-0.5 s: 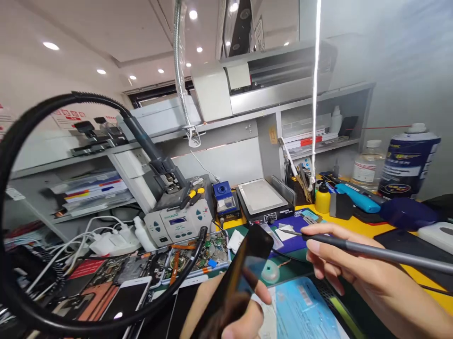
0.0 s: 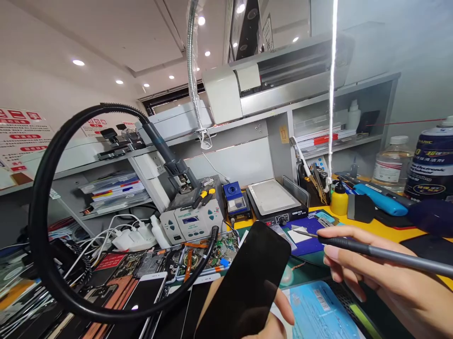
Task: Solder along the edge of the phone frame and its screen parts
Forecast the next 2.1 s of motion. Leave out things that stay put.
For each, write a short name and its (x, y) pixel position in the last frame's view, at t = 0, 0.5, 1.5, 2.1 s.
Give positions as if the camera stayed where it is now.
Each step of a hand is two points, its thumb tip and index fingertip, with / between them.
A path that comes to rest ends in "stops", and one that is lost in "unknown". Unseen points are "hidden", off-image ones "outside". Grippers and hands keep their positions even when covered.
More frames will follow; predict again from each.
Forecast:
black phone screen assembly: (244, 285) (275, 306) (277, 307) (271, 266)
gray soldering iron: (382, 253) (392, 274) (410, 286) (399, 277)
left hand: (272, 281)/(285, 319) (279, 288)/(292, 305) (239, 244)/(291, 322) (222, 237)/(269, 270)
right hand: (324, 248)/(315, 231) (321, 262)/(310, 233) (321, 281)/(316, 264) (316, 266)/(314, 257)

